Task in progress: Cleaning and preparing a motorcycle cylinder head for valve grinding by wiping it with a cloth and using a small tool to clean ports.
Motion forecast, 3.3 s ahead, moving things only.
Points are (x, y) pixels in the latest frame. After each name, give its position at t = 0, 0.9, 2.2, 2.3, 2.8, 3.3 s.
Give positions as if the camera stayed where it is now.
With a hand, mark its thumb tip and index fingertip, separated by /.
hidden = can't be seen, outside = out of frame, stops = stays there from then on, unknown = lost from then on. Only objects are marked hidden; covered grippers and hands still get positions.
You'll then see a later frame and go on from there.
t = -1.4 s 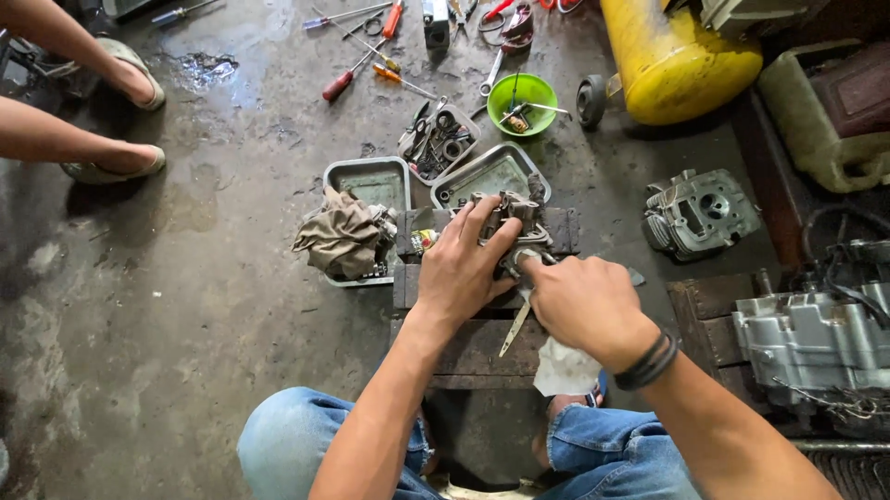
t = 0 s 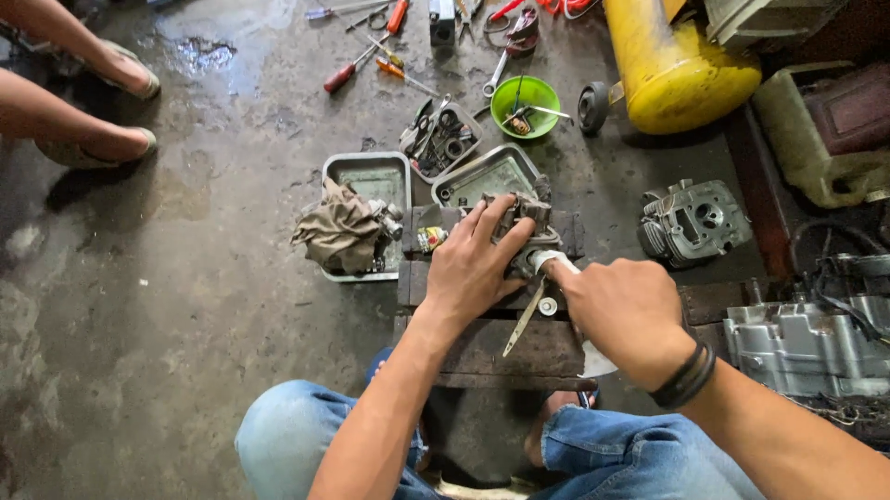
grey metal cylinder head with round port: (517, 235) (520, 235) (518, 203) stops
white wiping cloth: (594, 358) (592, 360) (666, 290) (673, 288) (677, 324) (660, 278)
left hand: (516, 283)/(531, 222) (515, 284)/(528, 221) (529, 234)/(503, 154) (524, 232)/(497, 145) (526, 234)/(495, 146) (539, 229)/(488, 178)
right hand: (583, 287)/(566, 270) (596, 289)/(570, 274) (712, 245)/(702, 209) (720, 233)/(701, 217) (788, 260)/(769, 275) (715, 210)/(666, 211)

